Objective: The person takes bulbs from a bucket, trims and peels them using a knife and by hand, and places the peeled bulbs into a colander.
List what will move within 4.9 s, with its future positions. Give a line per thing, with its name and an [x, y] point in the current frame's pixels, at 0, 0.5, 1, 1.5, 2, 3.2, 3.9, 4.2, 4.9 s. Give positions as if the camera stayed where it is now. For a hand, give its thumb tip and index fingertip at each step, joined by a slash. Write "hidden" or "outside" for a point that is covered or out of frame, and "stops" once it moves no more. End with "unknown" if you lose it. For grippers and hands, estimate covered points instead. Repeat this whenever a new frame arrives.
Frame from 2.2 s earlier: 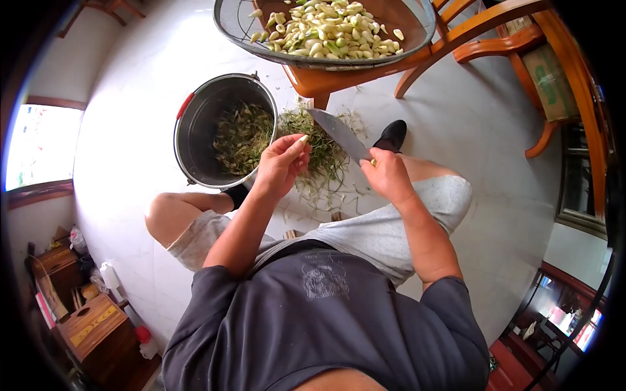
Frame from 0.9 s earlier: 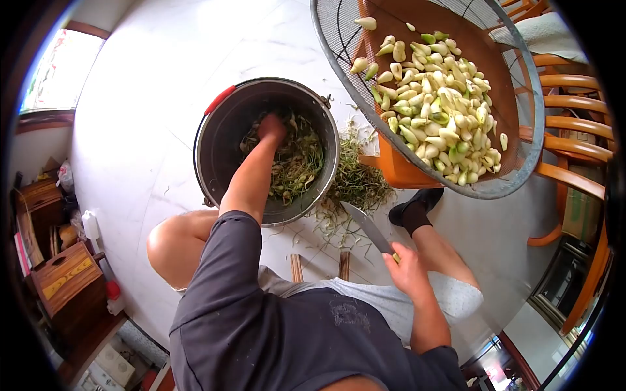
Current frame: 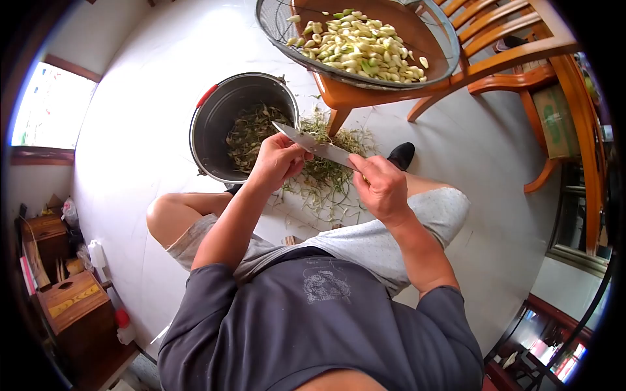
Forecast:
kitchen knife with yellow handle: [323, 150] [330, 157] [329, 158] [330, 159] [354, 144] [345, 145] [359, 138] [362, 132] [386, 121]
small pale bulb: hidden hidden hidden [306, 142] [313, 135] [308, 134] [323, 140] [351, 159] [377, 153]
left hand: [307, 145]/[310, 146] [314, 150]/[319, 148] [314, 149]/[318, 148] [316, 147]/[317, 149] [315, 138]/[315, 135] [313, 134]/[308, 133] [325, 141]/[323, 135] [351, 161]/[348, 156] [333, 162]/[334, 166]
right hand: [358, 171]/[353, 156] [366, 175]/[359, 161] [364, 175]/[358, 161] [366, 177]/[361, 164] [376, 168]/[376, 159] [365, 173]/[364, 161] [366, 171]/[371, 168] [360, 164]/[362, 162] [386, 160]/[393, 152]

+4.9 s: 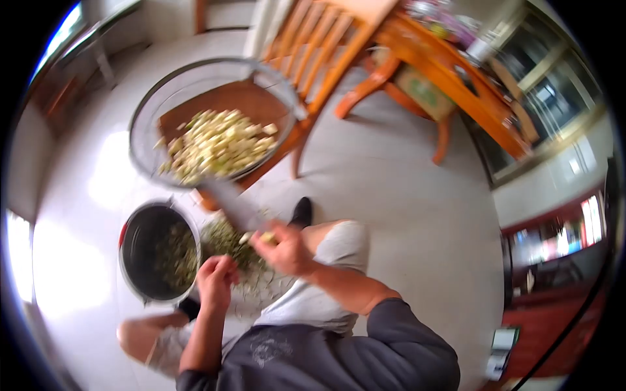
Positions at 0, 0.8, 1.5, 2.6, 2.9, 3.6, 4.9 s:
kitchen knife with yellow handle: [240, 209] [222, 234] [208, 240] [222, 231] [220, 228] [221, 228] [222, 220]
left hand: [226, 257]/[229, 260] [161, 260]/[161, 259] [182, 256]/[175, 255] [175, 262]/[174, 263] [187, 238]/[183, 238] [159, 236]/[160, 237] [185, 239]/[182, 239]
right hand: [255, 239]/[257, 229] [240, 241]/[237, 237] [227, 242]/[223, 236] [244, 236]/[242, 229] [241, 234]/[239, 227] [243, 237]/[241, 231] [244, 229]/[242, 222]

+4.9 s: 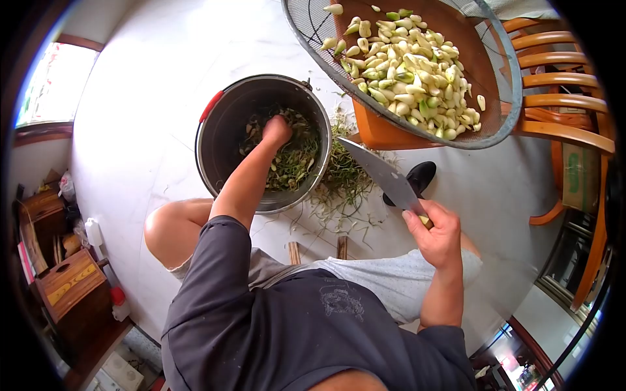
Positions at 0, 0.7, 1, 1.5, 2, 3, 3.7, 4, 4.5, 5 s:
kitchen knife with yellow handle: [387, 179] [385, 181] [377, 185] [359, 213] [376, 216] [389, 201] [375, 209] [401, 195] [394, 195] [371, 193]
greenish bulb with stalk: hidden hidden [293, 132] [344, 196] [360, 195] [356, 184] [354, 191] [353, 193] [336, 61] hidden
left hand: [290, 128]/[285, 124] [298, 128]/[293, 124] [296, 142]/[293, 137] [344, 200]/[346, 197] [362, 203]/[361, 195] [347, 188]/[347, 182] [350, 189]/[347, 184] [343, 195]/[342, 189] [333, 80]/[327, 85] [277, 166]/[270, 169]
right hand: [409, 216]/[411, 204] [408, 215]/[410, 203] [403, 223]/[404, 210] [394, 235]/[392, 227] [406, 238]/[407, 232] [406, 231]/[408, 221] [400, 237]/[400, 228] [412, 224]/[418, 226] [410, 224]/[411, 218] [394, 221]/[402, 222]

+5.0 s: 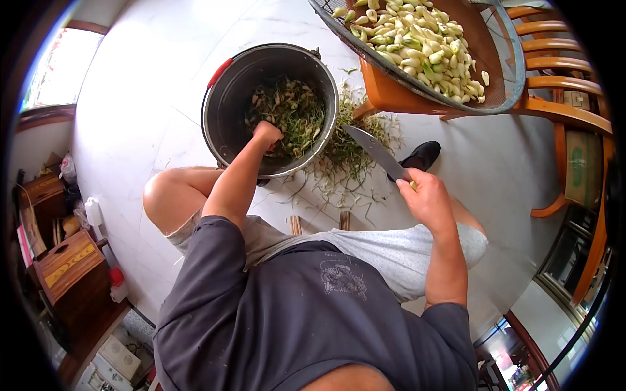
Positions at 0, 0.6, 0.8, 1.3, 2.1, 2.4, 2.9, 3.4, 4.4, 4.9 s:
kitchen knife with yellow handle: [379, 153] [361, 160] [370, 163] [413, 154] [388, 153] [387, 155] [378, 156] [407, 155] [380, 150] [378, 146]
pale green bulb: hidden [337, 144] [354, 154] [363, 140] [364, 137] [365, 138] [368, 138] [372, 138] hidden hidden
left hand: [282, 136]/[275, 138] [332, 143]/[332, 145] [350, 153]/[350, 156] [361, 144]/[365, 139] [356, 138]/[355, 139] [357, 137]/[355, 137] [359, 137]/[361, 133] [365, 137]/[363, 134] [270, 121]/[269, 118] [261, 101]/[262, 101]
right hand: [402, 182]/[409, 184] [397, 189]/[395, 176] [403, 191]/[401, 180] [428, 188]/[428, 186] [409, 186]/[409, 176] [410, 186]/[409, 176] [410, 191]/[411, 175] [425, 186]/[424, 182] [402, 178]/[403, 172] [405, 177]/[405, 170]

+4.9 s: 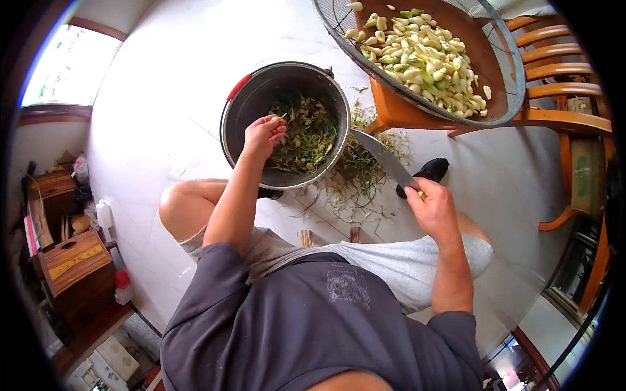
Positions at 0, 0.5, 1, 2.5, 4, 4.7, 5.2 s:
kitchen knife with yellow handle: [386, 159] [383, 162] [394, 168] [374, 179] [409, 167] [405, 177] [392, 187]
small pale bulb: [280, 119] [358, 150] [363, 151] [350, 154] [369, 164] [390, 111] hidden
left hand: [277, 117]/[278, 116] [357, 151]/[356, 150] [366, 155]/[366, 145] [360, 163]/[357, 150] [363, 166]/[362, 161] [388, 114]/[387, 112] [296, 123]/[292, 128]
right hand: [411, 189]/[411, 182] [407, 195]/[407, 183] [414, 196]/[414, 195] [411, 202]/[410, 188] [424, 194]/[424, 184] [423, 201]/[423, 197] [413, 208]/[415, 205]

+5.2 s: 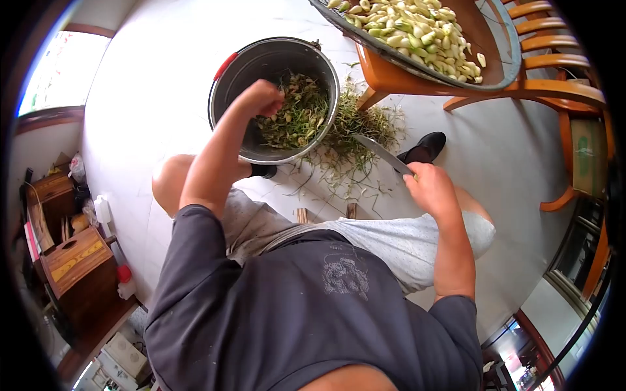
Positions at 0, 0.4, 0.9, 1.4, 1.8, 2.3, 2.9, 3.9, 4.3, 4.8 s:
kitchen knife with yellow handle: [385, 155] [375, 156] [376, 152] [367, 130] [364, 129] [357, 135] [356, 137] [392, 118] [391, 116] [367, 129]
round bulb with green stem: hidden hidden [257, 98] [285, 93] [336, 116] hidden hidden [337, 118] [316, 105] [336, 120]
left hand: [284, 96]/[280, 102] [275, 117]/[270, 121] [260, 97]/[261, 94] [284, 96]/[290, 85] [331, 116]/[341, 108] [348, 131]/[355, 125] [347, 131]/[355, 123] [335, 121]/[339, 105] [322, 108]/[317, 97] [344, 125]/[336, 114]
right hand: [409, 177]/[411, 174] [398, 174]/[399, 170] [402, 173]/[403, 168] [399, 162]/[398, 150] [395, 162]/[395, 149] [396, 165]/[396, 146] [396, 165]/[394, 147] [411, 152]/[410, 143] [407, 156]/[406, 145] [392, 161]/[391, 150]

